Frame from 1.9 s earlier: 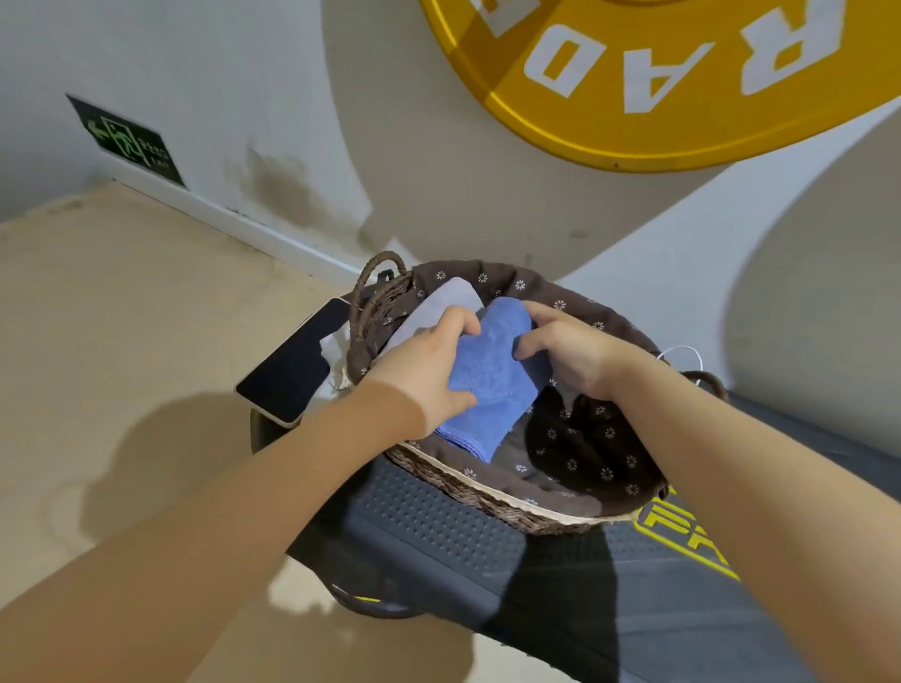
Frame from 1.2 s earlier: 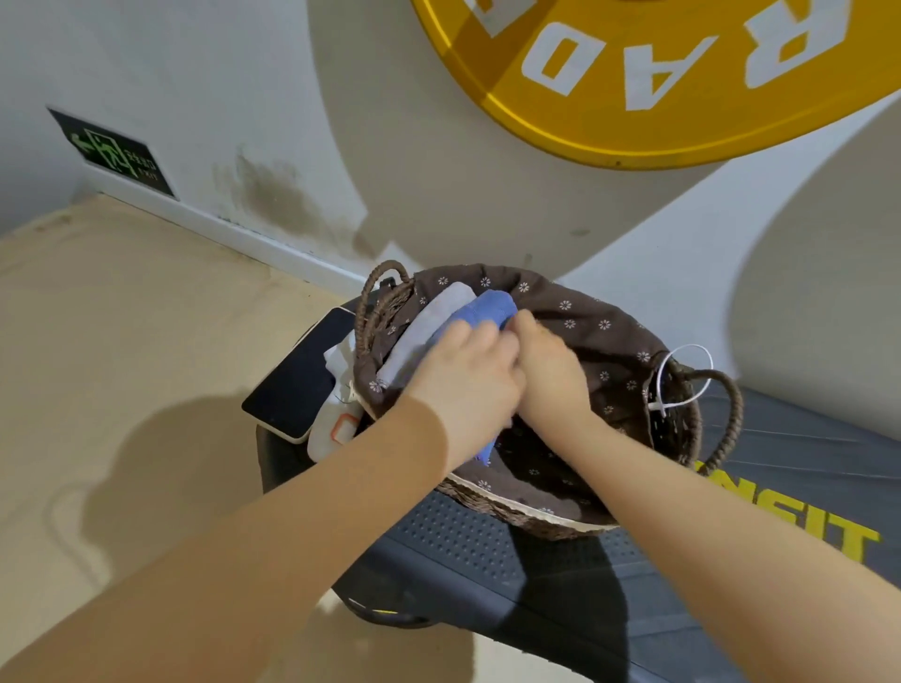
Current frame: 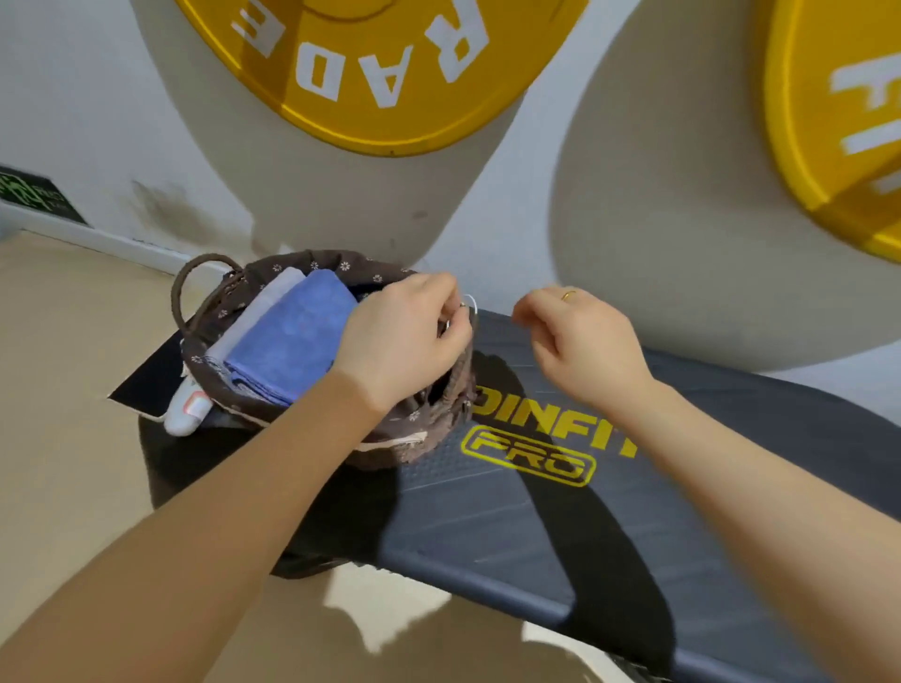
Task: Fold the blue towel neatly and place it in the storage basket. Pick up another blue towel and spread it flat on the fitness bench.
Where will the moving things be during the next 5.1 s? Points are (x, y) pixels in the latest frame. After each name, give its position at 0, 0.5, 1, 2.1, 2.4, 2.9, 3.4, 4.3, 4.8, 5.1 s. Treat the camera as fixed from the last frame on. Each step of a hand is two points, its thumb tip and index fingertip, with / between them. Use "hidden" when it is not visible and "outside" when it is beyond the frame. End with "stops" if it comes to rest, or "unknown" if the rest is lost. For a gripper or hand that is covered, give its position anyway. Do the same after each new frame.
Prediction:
left hand: (458, 304)/(446, 313) outside unknown
right hand: (536, 321)/(514, 318) outside unknown

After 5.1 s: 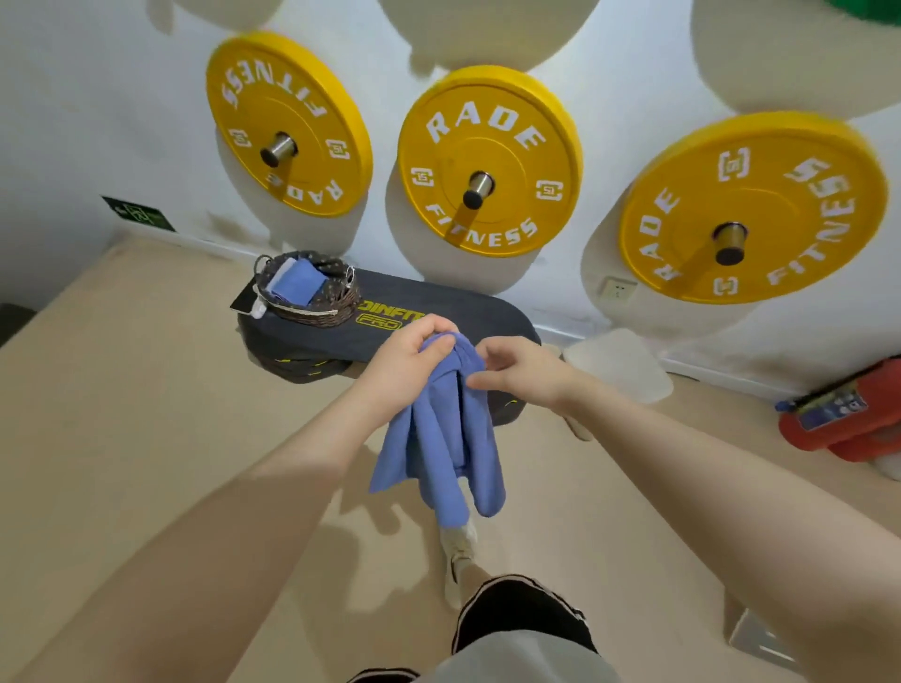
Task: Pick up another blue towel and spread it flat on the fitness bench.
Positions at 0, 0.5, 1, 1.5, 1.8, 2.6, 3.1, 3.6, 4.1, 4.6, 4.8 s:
blue towel: (443, 423) (435, 254) (403, 298) (423, 349) (436, 355) (438, 342) (425, 343) (421, 345) (409, 335) stops
left hand: (449, 333)/(462, 339) (414, 221)/(397, 230) (358, 265)/(351, 259) (392, 303)/(391, 304) (400, 298)/(398, 297) (369, 331)/(355, 333) (355, 315)/(350, 317) (343, 346)/(344, 332) (444, 321)/(449, 319) (466, 325)/(466, 312) (468, 323)/(464, 309)
right hand: (467, 380)/(477, 379) (448, 209)/(462, 217) (448, 277)/(448, 275) (465, 320)/(464, 324) (471, 308)/(474, 316) (385, 300)/(379, 297) (392, 293)/(391, 288) (390, 302)/(389, 292) (480, 324)/(485, 327) (483, 325)/(484, 327) (497, 332)/(494, 331)

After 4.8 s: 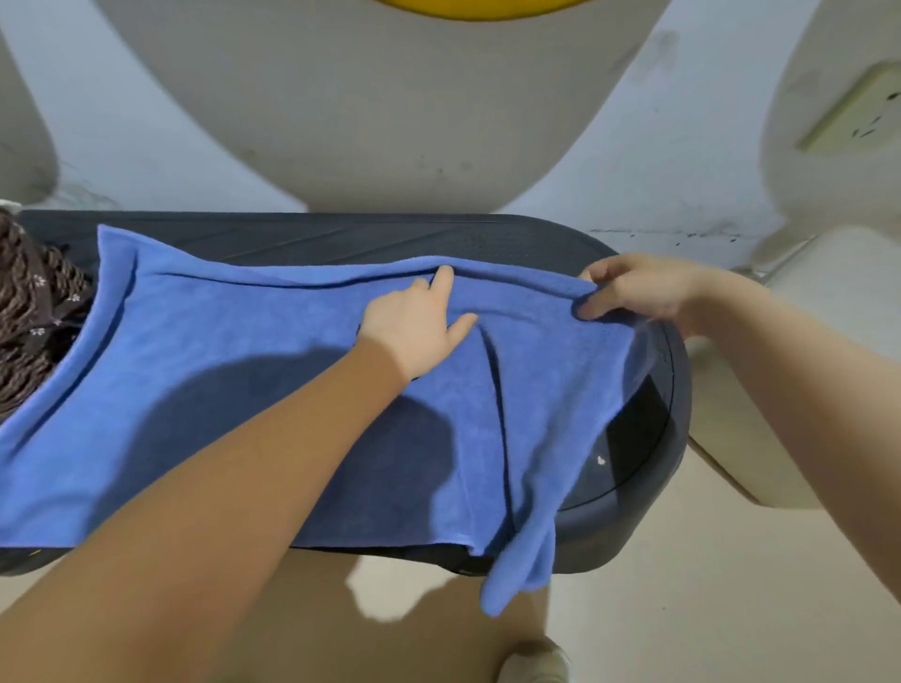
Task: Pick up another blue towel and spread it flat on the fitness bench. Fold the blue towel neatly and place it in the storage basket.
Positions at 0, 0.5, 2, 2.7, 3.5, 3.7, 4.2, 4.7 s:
blue towel: (317, 366) (397, 401) (299, 342) (262, 414) (164, 428) (50, 411) (264, 359) (361, 340)
left hand: (469, 308)/(442, 265) (477, 321)/(438, 252) (61, 424)/(39, 430) (36, 410)/outside outside outside (193, 355)/(154, 364) (479, 377)/(468, 384)
right hand: (578, 320)/(570, 317) (619, 267)/(625, 250) (79, 330)/(90, 314) (155, 299)/(124, 277) (66, 206)/(37, 213) outside (259, 206)/(236, 175) (489, 235)/(465, 201)

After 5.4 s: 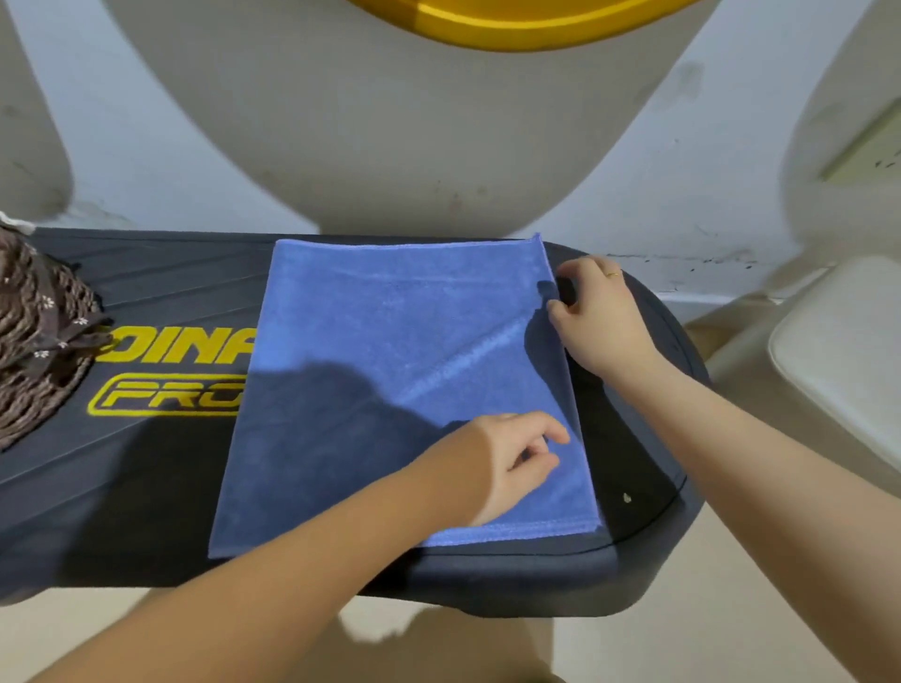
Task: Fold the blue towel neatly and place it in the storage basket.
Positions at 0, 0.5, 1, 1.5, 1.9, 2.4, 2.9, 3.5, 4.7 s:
blue towel: (405, 387) (397, 391) (392, 397) (398, 399) (413, 389) (398, 398) (396, 373) (393, 401) (402, 358)
left hand: (554, 449)/(569, 435) (488, 535)/(478, 457) (443, 541)/(443, 529) (376, 376)/(378, 339) (321, 387)/(283, 348) (302, 555)/(304, 489) (261, 440)/(278, 434) (253, 363)/(264, 374) (279, 294)/(252, 246)
right hand: (556, 296)/(560, 273) (580, 472)/(600, 468) (589, 511)/(593, 520) (403, 377)/(424, 320) (511, 341)/(529, 294) (470, 528)/(475, 438) (554, 464)/(536, 439) (541, 353)/(536, 366) (527, 263)/(561, 261)

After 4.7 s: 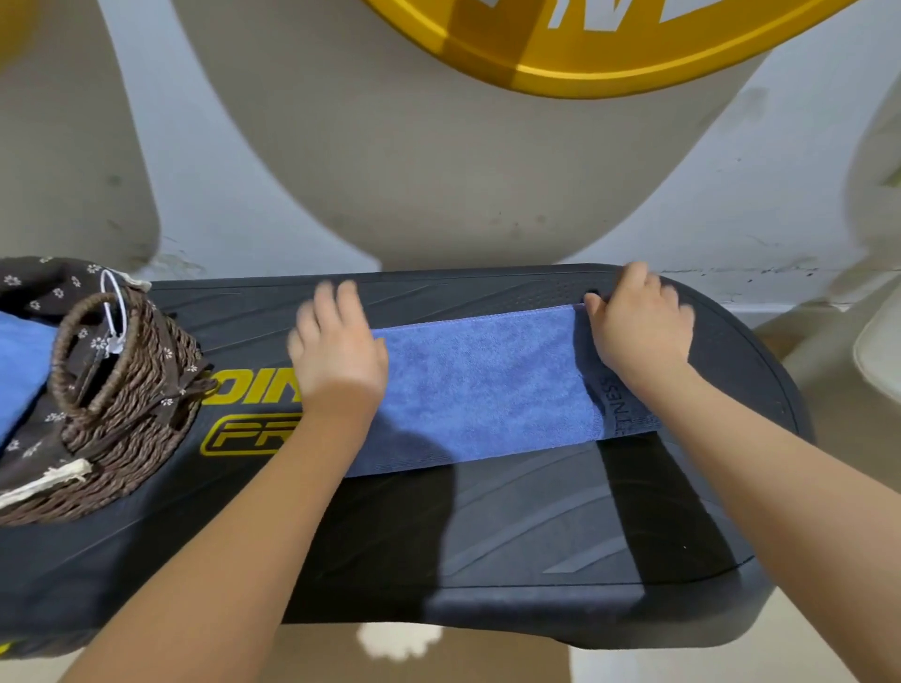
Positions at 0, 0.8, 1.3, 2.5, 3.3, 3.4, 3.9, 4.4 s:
blue towel: (486, 387) (493, 384) (482, 385) (445, 383) (453, 387) (475, 386) (476, 361) (507, 373)
left hand: (369, 332)/(342, 289) (480, 396)/(407, 334) (616, 388)/(584, 316) (432, 361)/(418, 335) (428, 371)/(407, 364) (476, 354)/(451, 325) (488, 380)/(503, 380) (556, 429)/(483, 371)
right hand: (602, 288)/(634, 283) (597, 341)/(624, 297) (607, 364)/(626, 381) (436, 387)/(460, 334) (467, 358)/(463, 364) (488, 334)/(466, 373) (482, 353)/(519, 349) (512, 336)/(509, 269)

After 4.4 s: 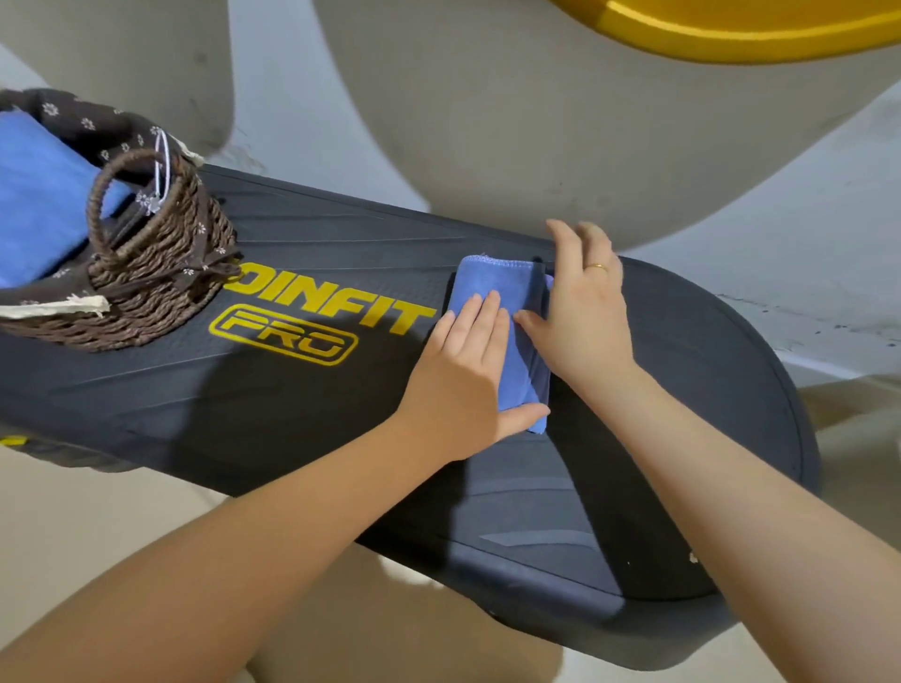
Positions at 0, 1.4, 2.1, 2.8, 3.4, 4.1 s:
blue towel: (510, 342) (298, 282) outside outside outside outside
left hand: (539, 409)/(488, 334) (326, 278)/(319, 194) outside outside (42, 279)/(100, 255) (67, 148)/(75, 179)
right hand: (526, 307)/(545, 237) (344, 236)/(339, 212) outside (64, 159)/(86, 146) (86, 193)/(94, 188) (198, 151)/(197, 145)

